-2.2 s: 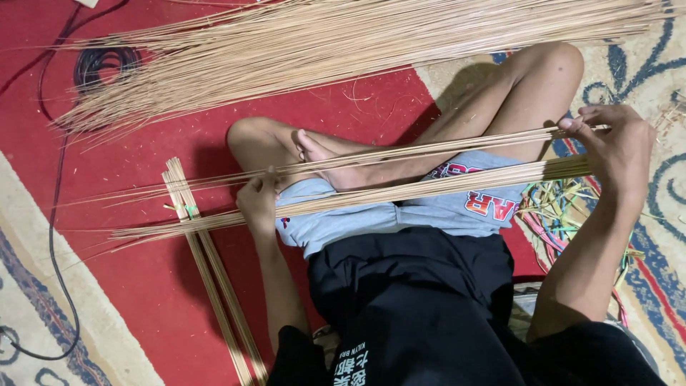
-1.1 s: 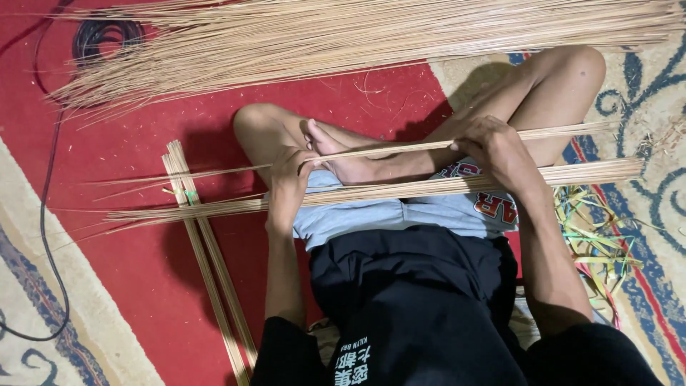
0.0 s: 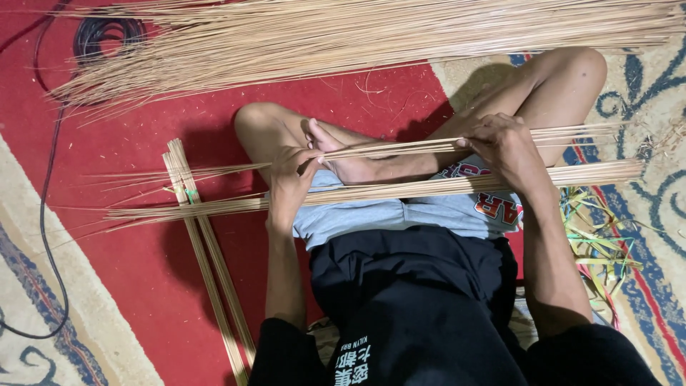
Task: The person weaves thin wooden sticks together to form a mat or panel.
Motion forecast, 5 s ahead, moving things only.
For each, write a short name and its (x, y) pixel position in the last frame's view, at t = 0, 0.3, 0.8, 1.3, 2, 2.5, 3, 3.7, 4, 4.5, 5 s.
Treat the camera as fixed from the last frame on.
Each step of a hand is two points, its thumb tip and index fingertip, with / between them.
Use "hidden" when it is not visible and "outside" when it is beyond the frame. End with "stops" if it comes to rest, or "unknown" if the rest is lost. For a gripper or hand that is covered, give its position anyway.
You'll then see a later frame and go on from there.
single thin wooden stick: hidden hidden hidden hidden hidden (293, 74) (312, 213) (279, 94) (341, 133) (507, 126) (542, 173)
left hand: (323, 157)/(322, 155) (322, 156)/(321, 154) (330, 167)/(323, 151) (326, 152)/(319, 141) (307, 112)/(306, 104) (252, 97)/(250, 72) (341, 143)/(312, 88) (355, 148)/(312, 82) (268, 153)/(303, 139) (313, 140)/(331, 137) (364, 144)/(389, 139)
right hand: (464, 144)/(465, 145) (463, 141)/(464, 141) (453, 168)/(451, 136) (448, 117)/(450, 109) (425, 35)/(427, 44) (449, 42)/(449, 29) (526, 75)/(540, 66) (588, 77)/(579, 71) (568, 83)/(567, 75) (558, 120)/(578, 113) (512, 134)/(516, 129)

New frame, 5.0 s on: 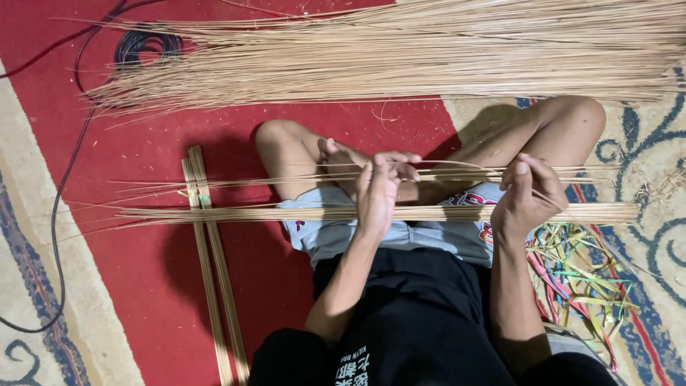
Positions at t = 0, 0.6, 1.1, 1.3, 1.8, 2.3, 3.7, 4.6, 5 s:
single thin wooden stick: (547, 199) (521, 186) (510, 154) (505, 154) (498, 163) (492, 174) (496, 178) (478, 175) (467, 176)
left hand: (380, 159)/(405, 157) (386, 168)/(415, 173) (339, 170)/(367, 162) (324, 170)/(350, 159) (346, 174)/(376, 156) (386, 178)/(406, 158) (386, 178)/(404, 171) (368, 176)/(391, 177) (363, 178)/(386, 178)
right hand: (519, 162)/(523, 158) (461, 170)/(451, 169) (467, 158)/(457, 161) (468, 157)/(458, 161) (454, 163)/(444, 167) (423, 179)/(416, 178) (432, 178)/(423, 174) (457, 172)/(439, 173) (449, 171)/(430, 167)

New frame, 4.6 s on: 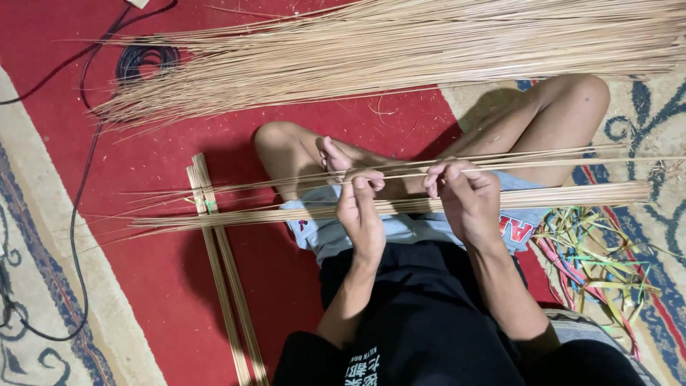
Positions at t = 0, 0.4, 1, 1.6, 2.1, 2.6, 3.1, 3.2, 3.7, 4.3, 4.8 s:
single thin wooden stick: (472, 168) (459, 171) (447, 175) (439, 175) (428, 178) (423, 178) (412, 185) (411, 184) (411, 180) (409, 182) (404, 184)
left hand: (358, 177)/(383, 177) (353, 179)/(378, 178) (357, 180)/(383, 180) (348, 185)/(371, 188) (362, 183)/(387, 184) (360, 181)/(385, 182) (345, 185)/(368, 186) (346, 185)/(368, 186) (357, 182)/(381, 184) (370, 182)/(392, 181) (366, 185)/(388, 183)
right hand: (451, 167)/(433, 168) (443, 166)/(424, 163) (448, 170)/(435, 171) (462, 166)/(445, 163) (448, 169)/(439, 161) (445, 173)/(435, 165) (424, 193)/(421, 180) (438, 194)/(435, 171) (447, 174)/(441, 170) (445, 174)/(438, 160) (438, 177)/(430, 164)

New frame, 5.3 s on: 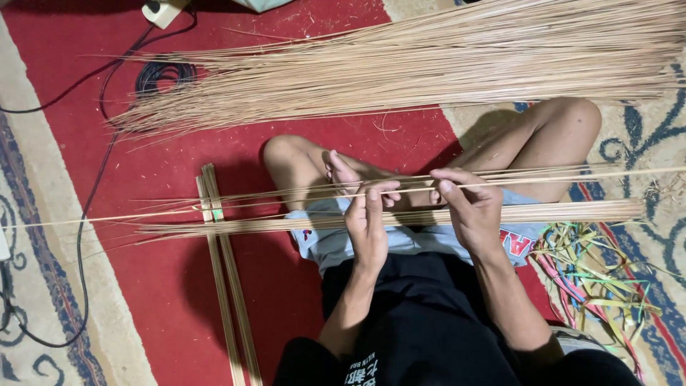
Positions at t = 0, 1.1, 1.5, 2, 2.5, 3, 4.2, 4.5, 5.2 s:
single thin wooden stick: (397, 191) (390, 186) (386, 190) (380, 183) (376, 191) (372, 189) (365, 181) (359, 195) (358, 194)
left hand: (373, 188)/(399, 183) (389, 188)/(398, 194) (393, 187)/(402, 187) (407, 191)/(404, 177) (401, 189)/(407, 193) (400, 188)/(406, 188) (391, 197)/(381, 163) (384, 186)/(404, 191) (372, 185)/(393, 185)
right hand: (440, 185)/(435, 173) (468, 173)/(459, 173) (463, 173)/(454, 175) (458, 174)/(450, 175) (454, 175)/(446, 177) (452, 180)/(445, 178) (463, 172)/(452, 171) (436, 184)/(433, 183) (459, 171)/(449, 165)

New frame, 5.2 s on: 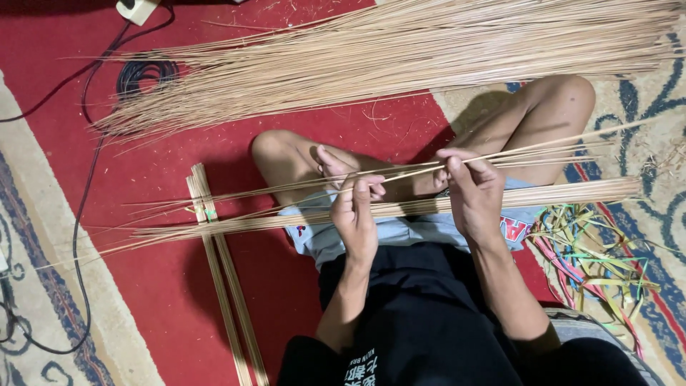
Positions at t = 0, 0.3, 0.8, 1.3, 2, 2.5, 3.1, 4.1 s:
single thin wooden stick: (348, 190) (343, 187) (336, 189) (312, 196) (287, 199) (276, 186) (264, 176) (269, 193)
left hand: (362, 180)/(384, 179) (362, 178)/(386, 179) (350, 181)/(384, 177) (359, 180)/(383, 176) (396, 178)/(404, 180) (323, 165)/(337, 168) (382, 173)/(391, 176) (383, 175)/(397, 172)
right hand: (451, 162)/(440, 156) (440, 173)/(430, 168) (450, 169)/(441, 167) (459, 159)/(453, 152) (458, 160)/(455, 166) (480, 152)/(477, 159) (458, 163)/(453, 163) (464, 161)/(455, 163)

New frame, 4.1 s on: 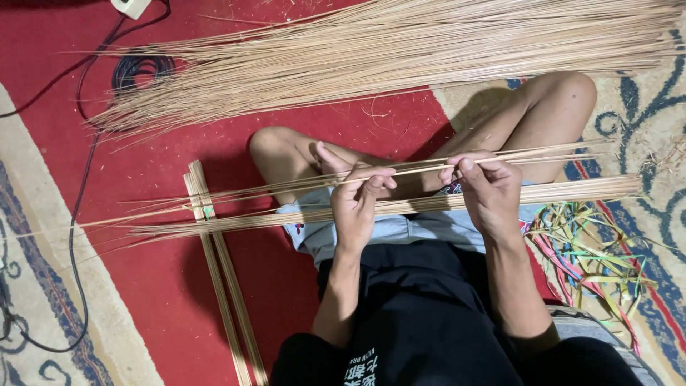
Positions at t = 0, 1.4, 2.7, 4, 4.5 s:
single thin wooden stick: (268, 192) (281, 200) (272, 193) (323, 165) (325, 174)
left hand: (383, 173)/(397, 170) (383, 174)/(401, 172) (371, 174)/(386, 174) (286, 167)/(306, 158) (283, 175)/(289, 194)
right hand: (464, 159)/(455, 161) (467, 158)/(461, 161) (452, 166)/(448, 156) (553, 129)/(555, 124) (571, 130)/(601, 139)

